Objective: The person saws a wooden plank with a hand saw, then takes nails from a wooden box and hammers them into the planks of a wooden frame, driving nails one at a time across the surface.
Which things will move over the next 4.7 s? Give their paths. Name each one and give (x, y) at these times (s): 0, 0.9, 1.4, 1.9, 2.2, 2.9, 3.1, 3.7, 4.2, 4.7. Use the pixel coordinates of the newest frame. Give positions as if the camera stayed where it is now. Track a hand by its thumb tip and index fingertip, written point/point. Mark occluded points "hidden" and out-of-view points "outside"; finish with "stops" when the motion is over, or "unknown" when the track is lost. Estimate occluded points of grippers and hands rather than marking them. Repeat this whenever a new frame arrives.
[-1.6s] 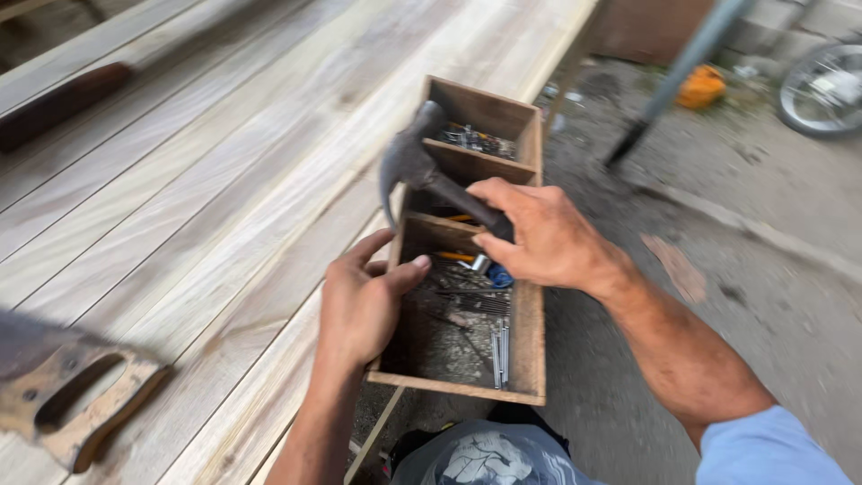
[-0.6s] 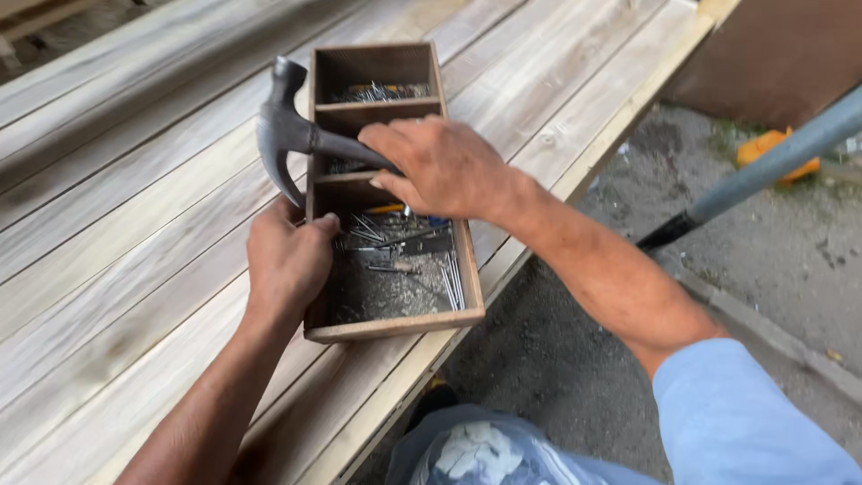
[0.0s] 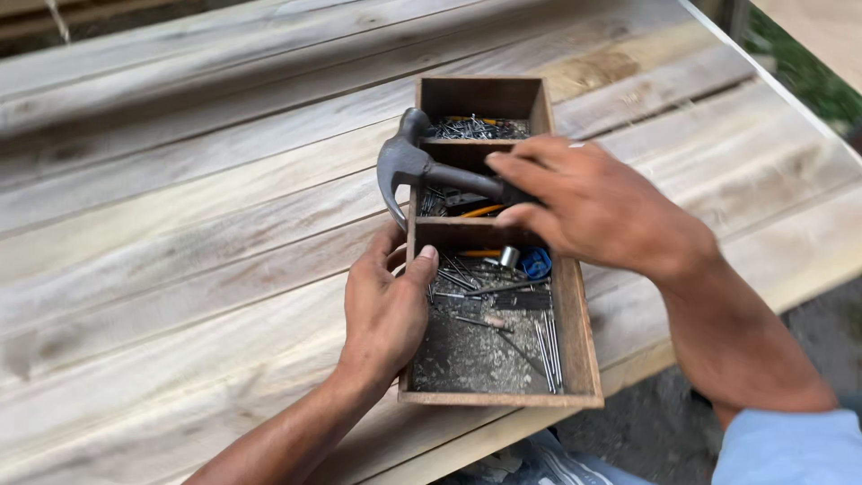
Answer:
wooden three-compartment nail box: (490, 236) (460, 238) (460, 238) (460, 238) (460, 238) (460, 238) (460, 238) (460, 238) (463, 236) (449, 223)
claw hammer with black wrapped grip: (471, 182) (468, 196) (468, 196) (468, 196) (468, 196) (468, 196) (468, 196) (468, 196) (472, 177) (697, 156)
long pale plank with brown streaks: hidden (611, 267) (594, 277) (555, 268) (563, 278) (549, 279) (545, 280) (530, 259) stops
long pale whitish plank: hidden (606, 203) (579, 208) (546, 205) (544, 212) (526, 217) (528, 185) stops
left hand: (428, 251)/(412, 220) (394, 376)/(348, 323) (352, 401)/(331, 325) (346, 388)/(333, 322) (357, 394)/(328, 323) (355, 407)/(326, 329) (356, 395)/(341, 351) (381, 384)/(393, 335) (467, 222)/(460, 219) (508, 190)/(502, 185)
right hand: (513, 218)/(501, 156) (654, 236)/(654, 208) (662, 257)/(629, 213) (656, 272)/(620, 218) (650, 268)/(622, 216) (637, 263)/(615, 215) (628, 278)/(622, 230) (626, 248)/(610, 217) (514, 221)/(533, 204) (697, 217)/(696, 192)

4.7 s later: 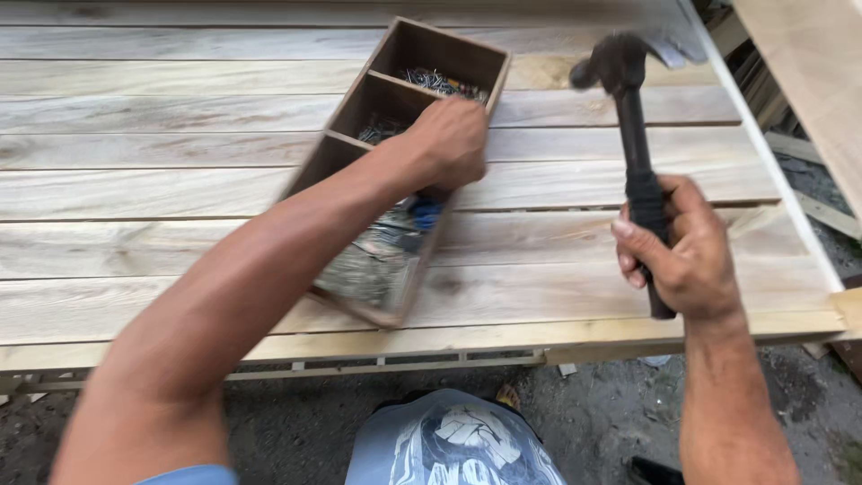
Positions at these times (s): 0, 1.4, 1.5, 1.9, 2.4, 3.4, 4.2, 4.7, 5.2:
wooden three-compartment nail box: (401, 168) (431, 128) stops
claw hammer with black wrapped grip: (638, 162) (669, 212) (667, 213) (655, 216) (679, 216) outside outside outside outside
small steel nail: hidden hidden hidden hidden hidden (778, 268) (786, 286) stops
left hand: (465, 154)/(464, 150) (522, 124)/(509, 115) (518, 125)/(506, 118) (511, 122)/(508, 120) (527, 79)/(528, 74) (781, 268)/(781, 260) (776, 285)/(779, 284) (776, 288)/(777, 287) (785, 292)/(778, 286)
right hand: (617, 219)/(628, 198) (657, 268)/(660, 242) (656, 268)/(659, 241) (652, 272)/(654, 243) (671, 276)/(675, 245) outside outside outside outside

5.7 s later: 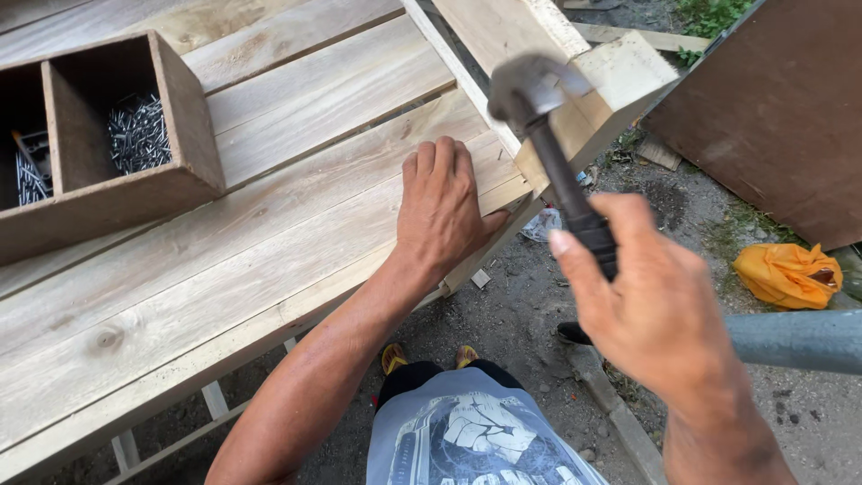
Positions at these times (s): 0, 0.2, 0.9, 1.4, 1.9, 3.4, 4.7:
claw hammer with black wrapped grip: (572, 202) (638, 186) (552, 214) (555, 209) (576, 202) (422, 129) (531, 151)
left hand: (508, 217)/(454, 150) (506, 217)/(453, 152) (507, 217)/(456, 155) (505, 215)/(457, 158) (506, 215)/(456, 158) (169, 93)/(175, 89) (435, 76)/(439, 72)
right hand: (565, 241)/(593, 219) (595, 218)/(623, 201) (549, 241)/(572, 227) (552, 240)/(572, 230) (568, 231)/(588, 224) (414, 139)/(423, 149) (510, 173)/(530, 163)

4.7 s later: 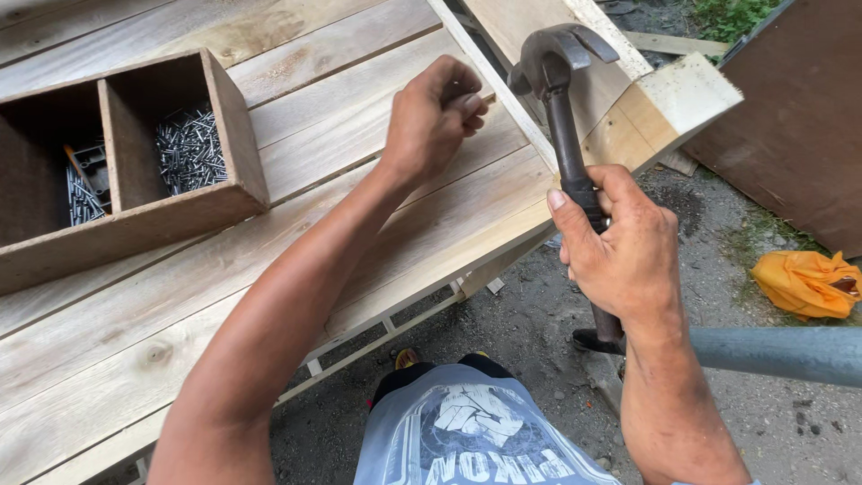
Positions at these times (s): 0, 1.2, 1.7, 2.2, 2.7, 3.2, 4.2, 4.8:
claw hammer with black wrapped grip: (572, 175) (591, 184) (590, 191) (556, 211) (469, 196) (428, 177) (527, 136) (533, 121)
small steel nail: (482, 98) (505, 126) (508, 127) hidden hidden hidden hidden hidden
small steel nail: hidden hidden hidden hidden hidden hidden (460, 53) (471, 71)
left hand: (472, 96)/(476, 93) (505, 131)/(506, 120) (500, 133)/(503, 121) (461, 169)/(446, 134) (216, 100)/(230, 95) (183, 123)/(183, 122) (462, 57)/(465, 52) (471, 82)/(473, 76)
right hand: (552, 197)/(570, 186) (573, 215)/(583, 206) (573, 220)/(586, 208) (539, 234)/(555, 222) (460, 220)/(474, 208) (425, 198)/(424, 202) (515, 157)/(526, 142) (515, 144)/(532, 136)

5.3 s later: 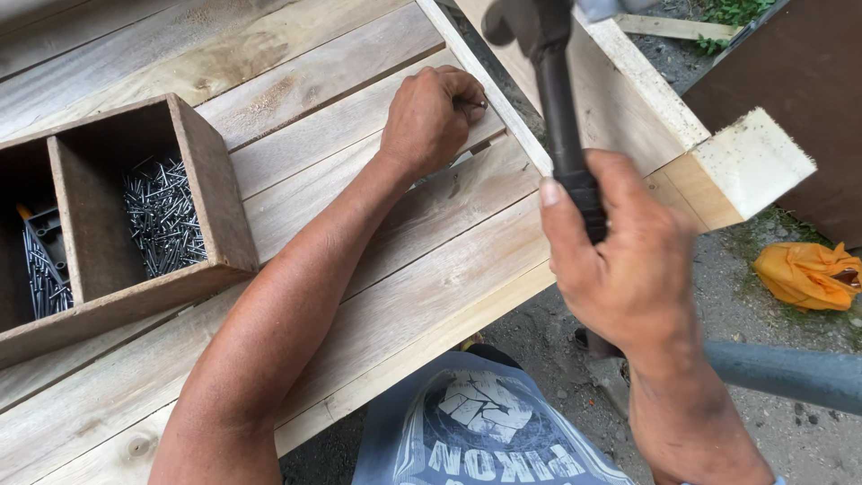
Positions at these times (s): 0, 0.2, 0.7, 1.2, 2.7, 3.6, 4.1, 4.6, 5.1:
claw hammer with black wrapped grip: (568, 164) (549, 174) (551, 177) (512, 187) (523, 114) (522, 110) (518, 112) (506, 120) (474, 150)
small steel nail: hidden hidden hidden hidden (438, 37) (465, 54) (465, 58) hidden hidden
left hand: (471, 108)/(478, 104) (471, 108)/(477, 103) (475, 112)/(478, 104) (170, 145)/(136, 157) (433, 38)/(435, 30) (458, 59)/(464, 53) (454, 64)/(461, 58) (457, 67)/(457, 59) (206, 74)/(213, 75)
right hand: (541, 186)/(556, 176) (539, 196)/(557, 184) (536, 207)/(550, 193) (505, 212)/(500, 206) (508, 141)/(535, 134) (507, 134)/(530, 129) (507, 129)/(531, 121) (495, 138)/(522, 128) (462, 176)/(483, 165)

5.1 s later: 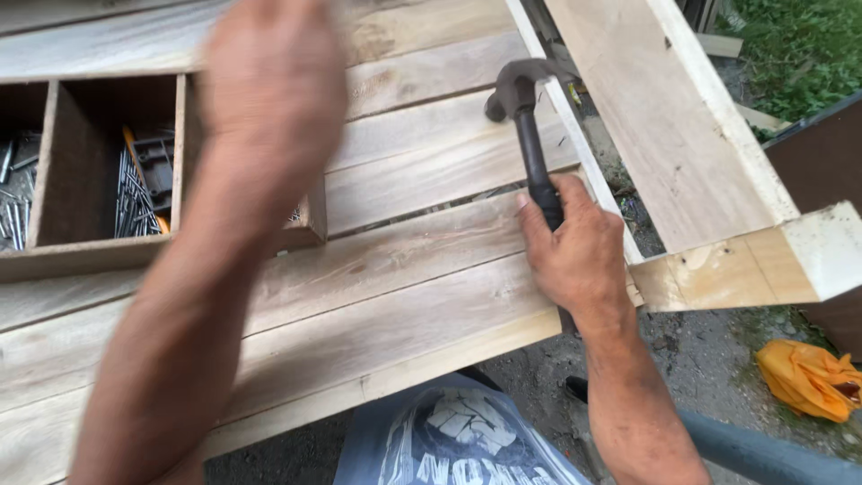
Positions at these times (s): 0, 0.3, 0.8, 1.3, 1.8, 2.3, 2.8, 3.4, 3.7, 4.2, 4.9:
claw hammer with black wrapped grip: (537, 178) (518, 186) (529, 181) (542, 175) (574, 170) (590, 162) (580, 114) (570, 104) (581, 94) (592, 76) (568, 106)
small steel nail: hidden hidden hidden hidden hidden hidden (510, 32) (521, 40) (521, 49) (523, 54) hidden
left hand: (315, 54)/(319, 56) (235, 137)/(236, 144) (342, 74)/(345, 76) (400, 73)/(405, 72) (519, 63)/(515, 57) (533, 54)/(533, 47) (506, 26)/(509, 12) (515, 42)/(523, 38) (519, 51)/(520, 48) (516, 57)/(516, 54) (513, 59)/(514, 48)
right hand: (521, 199)/(541, 194) (500, 209)/(526, 196) (513, 199)/(532, 193) (524, 193)/(542, 188) (549, 186)/(568, 176) (567, 177)/(591, 166) (560, 130)/(582, 127) (550, 120)/(573, 121) (562, 111)/(584, 111) (565, 89)/(587, 90) (554, 110)/(576, 115)

